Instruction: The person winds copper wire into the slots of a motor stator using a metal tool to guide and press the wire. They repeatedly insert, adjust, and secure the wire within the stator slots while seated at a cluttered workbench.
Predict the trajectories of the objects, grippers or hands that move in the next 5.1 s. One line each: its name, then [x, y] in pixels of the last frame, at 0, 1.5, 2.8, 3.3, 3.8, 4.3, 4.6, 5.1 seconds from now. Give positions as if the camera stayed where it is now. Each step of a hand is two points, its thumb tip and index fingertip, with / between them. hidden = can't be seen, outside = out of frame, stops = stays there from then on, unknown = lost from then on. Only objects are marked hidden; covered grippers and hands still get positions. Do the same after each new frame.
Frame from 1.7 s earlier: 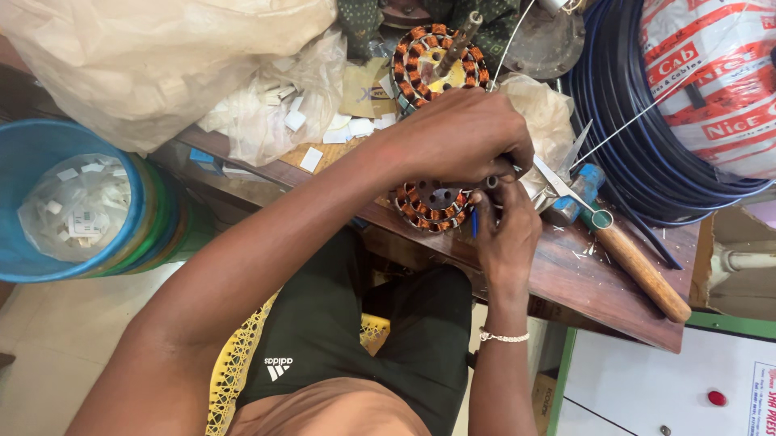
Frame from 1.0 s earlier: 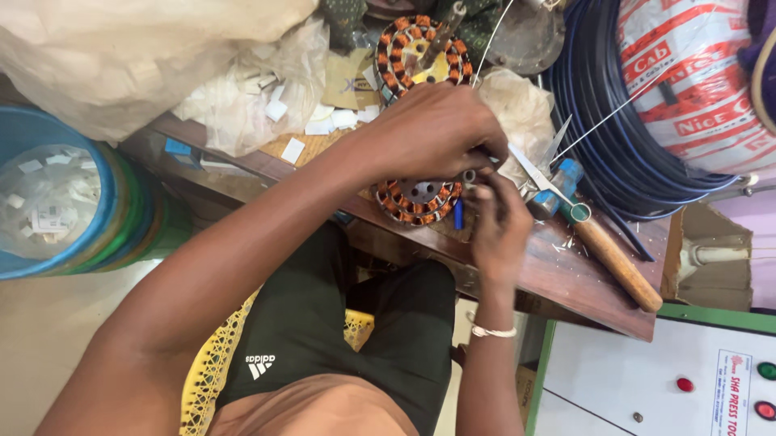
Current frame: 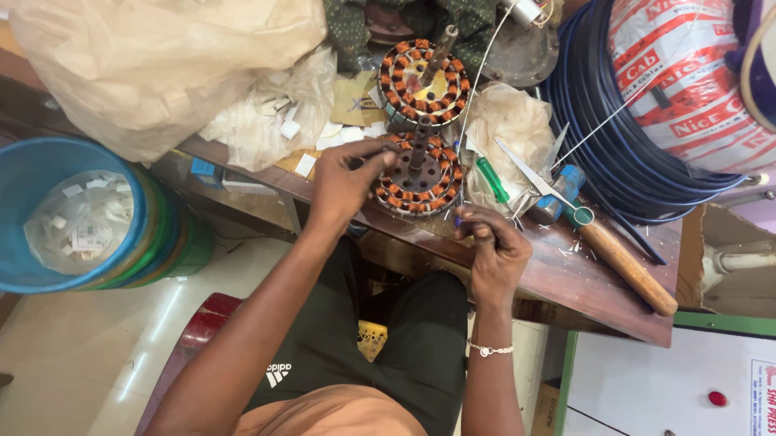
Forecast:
thin copper wire: [446, 208] [439, 241] [447, 234] [462, 210] [467, 229] [464, 228] [473, 233] [488, 242]
left hand: [388, 161]/[391, 152] [391, 241]/[395, 203] [426, 221]/[426, 212] [412, 205]/[409, 191] [426, 237]/[424, 223] [396, 213]/[394, 202] [335, 148]/[328, 125] [456, 263]/[459, 247]
right hand: [477, 224]/[467, 216] [497, 229]/[500, 205] [487, 226]/[463, 223] [502, 225]/[493, 217] [522, 238]/[514, 211] [512, 233]/[517, 223] [513, 232]/[527, 217] [544, 252]/[544, 251]

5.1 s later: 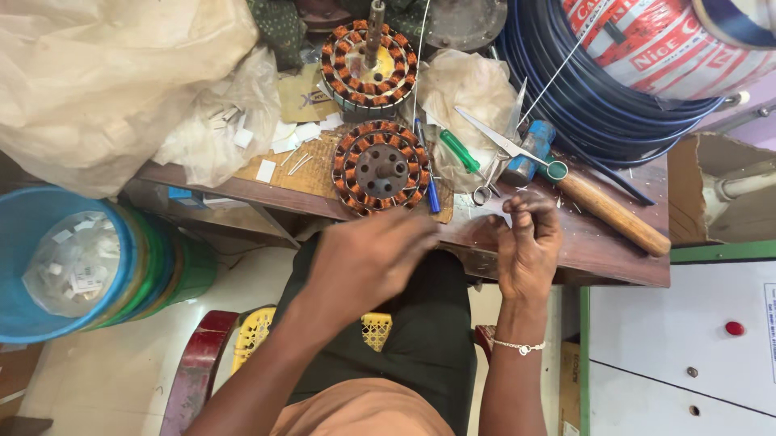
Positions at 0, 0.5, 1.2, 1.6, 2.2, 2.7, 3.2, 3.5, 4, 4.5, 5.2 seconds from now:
steel scissors: [512, 149] [512, 149] [512, 149] [512, 149] [512, 149] [512, 149] [512, 149] [512, 149] [512, 149] [527, 130] [570, 264]
thin copper wire: [467, 218] [484, 225] [484, 231] [503, 230] [482, 236] [480, 236] [514, 256] [510, 256] hidden hidden hidden
left hand: [427, 247]/[427, 230] [470, 229]/[471, 215] [463, 237]/[468, 224] [456, 231]/[460, 222] [459, 240]/[467, 226] [459, 240]/[467, 226] [460, 241]/[469, 228] [462, 242]/[466, 232] [531, 277]/[538, 260] [542, 297]/[553, 281] [495, 243]/[496, 232]
right hand: [523, 217]/[525, 216] [513, 227]/[513, 223] [521, 219]/[520, 222] [584, 228]/[578, 228] [496, 242]/[500, 237] [490, 241]/[496, 232] [571, 265]/[578, 269] [559, 268]/[567, 267] [523, 188]/[561, 160] [517, 181]/[563, 123] [619, 256]/[611, 246]

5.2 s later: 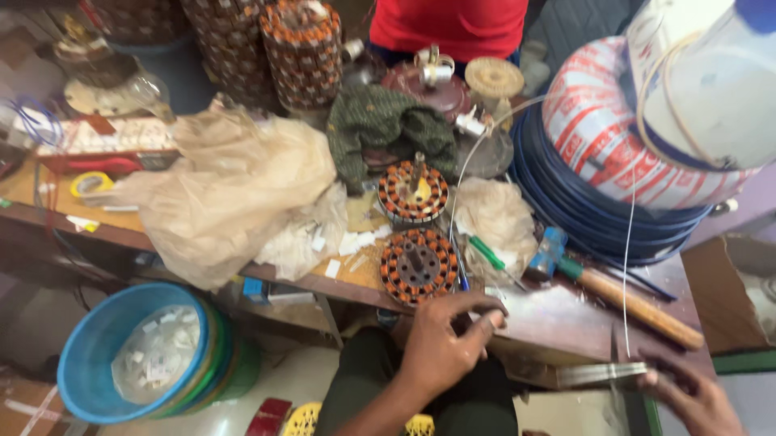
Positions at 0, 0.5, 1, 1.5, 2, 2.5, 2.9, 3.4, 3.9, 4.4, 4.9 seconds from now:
steel scissors: [606, 373] [575, 385] [543, 397] [508, 410] outside outside outside outside outside outside [576, 225]
thin copper wire: hidden hidden hidden [497, 335] [487, 355] [453, 339] [462, 347] [459, 345] [459, 345] [459, 341] [464, 332]

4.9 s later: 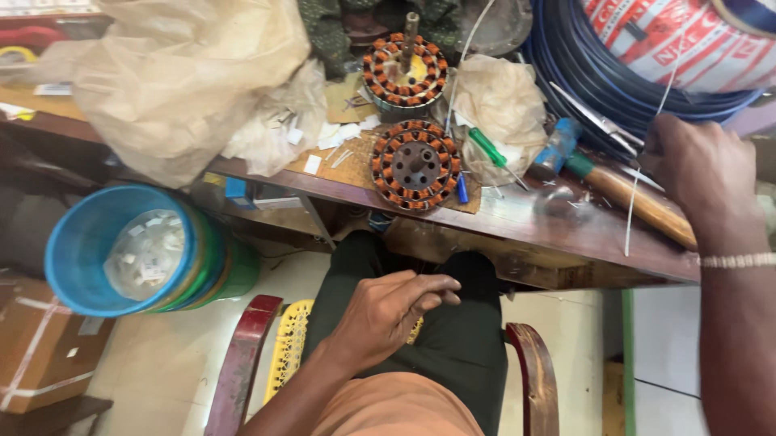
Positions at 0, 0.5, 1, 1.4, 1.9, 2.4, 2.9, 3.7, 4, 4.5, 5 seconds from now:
steel scissors: [606, 127] [598, 144] stops
thin copper wire: [463, 250] [469, 240] [475, 231] [478, 223] [469, 222] [477, 225] [448, 218] [451, 223] stops
left hand: [441, 296]/[452, 278] [453, 265]/[482, 283] [453, 225]/[445, 213] [448, 236]/[452, 217] [444, 214]/[450, 200] [440, 214]/[437, 182] [439, 211]/[435, 182] [440, 213]/[444, 193] [444, 212]/[447, 192] [441, 210]/[449, 192] [442, 204]/[444, 190]
right hand: [652, 154]/[657, 144] [456, 283]/[450, 254] [515, 226]/[508, 231] [501, 228]/[502, 229] [495, 232]/[496, 229] [532, 213]/[527, 216] [472, 207]/[471, 209] [461, 208]/[466, 209] [463, 209]/[466, 208] [466, 208]/[468, 206] [483, 257]/[466, 241]

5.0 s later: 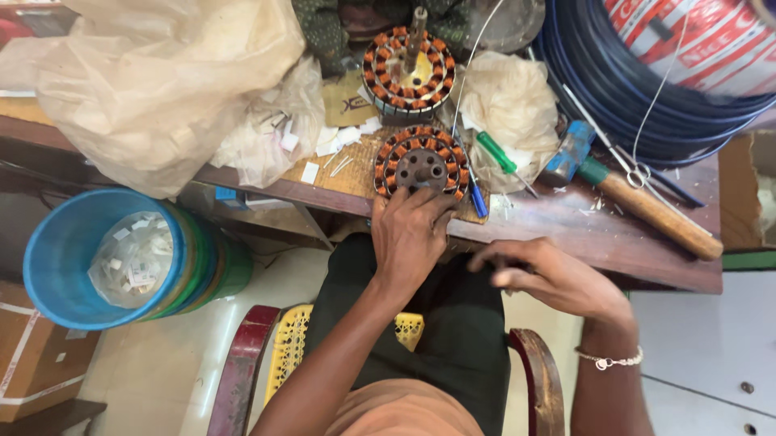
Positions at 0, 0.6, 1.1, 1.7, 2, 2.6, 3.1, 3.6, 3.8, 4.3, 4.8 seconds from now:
thin copper wire: [463, 240] [472, 216] [467, 230] [469, 216] [467, 232] [501, 213] [461, 208] [466, 205] [480, 205] [490, 200] [503, 201]
left hand: [450, 216]/[452, 202] [450, 214]/[450, 203] [448, 213]/[450, 204] [449, 216]/[453, 205] [448, 216]/[454, 205] [451, 213]/[452, 205] [450, 214]/[452, 205] [451, 214]/[451, 206] [454, 216]/[452, 208] [459, 212]/[463, 197] [490, 227]/[498, 204]
right hand: [496, 277]/[474, 255] [496, 226]/[507, 191] [474, 246]/[492, 240] [487, 232]/[492, 199] [474, 251]/[486, 249] [556, 216]/[552, 219] [474, 218]/[468, 207] [476, 205]/[474, 202] [501, 208]/[500, 206] [512, 203]/[508, 201] [508, 209]/[502, 207]

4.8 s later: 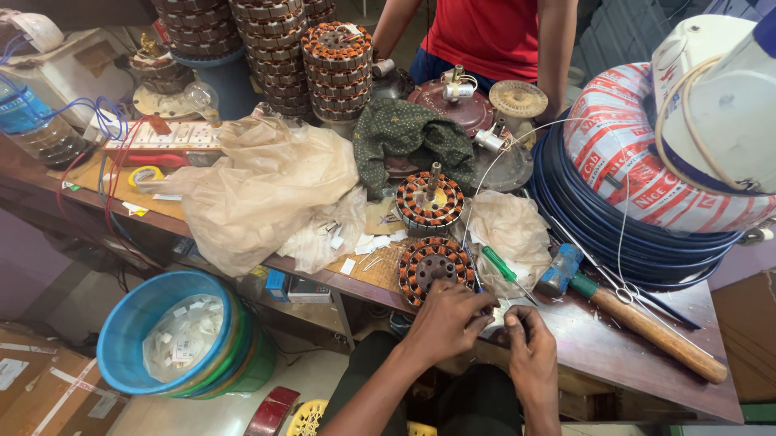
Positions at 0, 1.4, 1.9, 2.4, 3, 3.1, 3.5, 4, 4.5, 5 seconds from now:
thin copper wire: [502, 306] [493, 316] [493, 316] [486, 317] [490, 319] [489, 318] [484, 316] [484, 318] [491, 312] [487, 317]
left hand: [489, 324]/[494, 304] [483, 320]/[481, 310] [483, 315]/[481, 307] [480, 315]/[479, 310] [480, 314]/[478, 308] [479, 313]/[478, 307] [479, 315]/[479, 311] [476, 314]/[478, 307] stops
right hand: [508, 316]/[505, 315] [502, 315]/[505, 312] [501, 324]/[500, 311] [493, 322]/[496, 311] [502, 321]/[505, 304] [495, 323]/[498, 306] [491, 321]/[492, 313] [492, 317]/[499, 322] [503, 323]/[503, 312] [495, 317]/[494, 320]

